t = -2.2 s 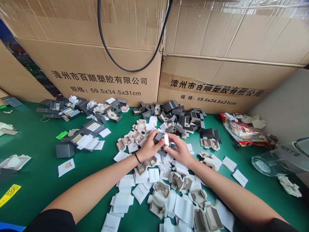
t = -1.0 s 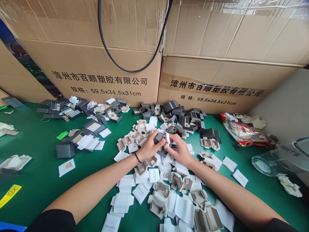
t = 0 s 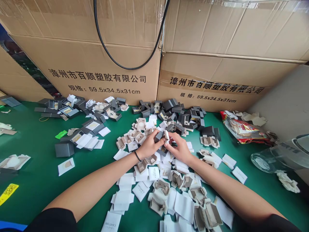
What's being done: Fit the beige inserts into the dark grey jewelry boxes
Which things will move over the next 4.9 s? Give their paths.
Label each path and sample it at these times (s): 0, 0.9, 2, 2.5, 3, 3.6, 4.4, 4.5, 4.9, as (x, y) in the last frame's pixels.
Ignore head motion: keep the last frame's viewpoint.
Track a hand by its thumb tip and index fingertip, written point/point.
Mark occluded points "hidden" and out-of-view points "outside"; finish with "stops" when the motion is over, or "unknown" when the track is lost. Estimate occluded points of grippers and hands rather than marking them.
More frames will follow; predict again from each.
right hand: (166, 143)/(164, 135) (163, 146)/(163, 138) (161, 148)/(162, 139) stops

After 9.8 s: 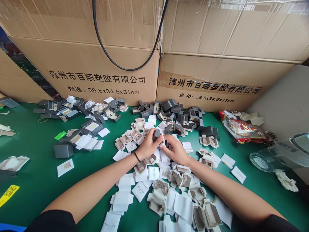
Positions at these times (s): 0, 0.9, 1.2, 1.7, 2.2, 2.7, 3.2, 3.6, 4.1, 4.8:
left hand: (162, 136)/(160, 135) (163, 136)/(160, 135) (162, 136)/(159, 135) (161, 136)/(158, 135) (153, 129)/(152, 135) (154, 129)/(153, 136) (154, 129)/(153, 136) (155, 130)/(155, 137) (157, 130)/(156, 136) (158, 131)/(156, 136)
right hand: (162, 146)/(160, 140) (162, 146)/(159, 140) (163, 146)/(160, 141) (161, 148)/(159, 143) (161, 150)/(157, 139) (163, 148)/(159, 143) (164, 148)/(160, 144) (164, 149)/(163, 147) (164, 151)/(165, 148) (164, 152)/(164, 148)

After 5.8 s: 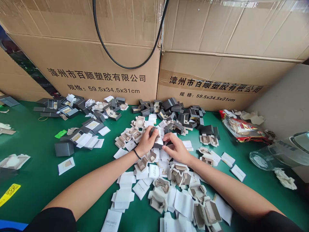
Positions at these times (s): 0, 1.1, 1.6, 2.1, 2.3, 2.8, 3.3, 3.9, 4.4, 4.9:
left hand: (157, 129)/(156, 134) (162, 134)/(159, 133) (162, 134)/(159, 134) (162, 134)/(159, 133) (162, 134)/(160, 134) (162, 134)/(160, 134) (162, 135)/(159, 133) (157, 130)/(155, 133) (155, 129)/(155, 133) (153, 128)/(154, 132)
right hand: (163, 147)/(163, 142) (164, 146)/(162, 139) (164, 146)/(163, 139) (164, 145)/(163, 139) (163, 146)/(163, 140) (163, 146)/(162, 139) (163, 145)/(162, 139) (162, 146)/(160, 142) (162, 148)/(157, 141) (162, 148)/(157, 142)

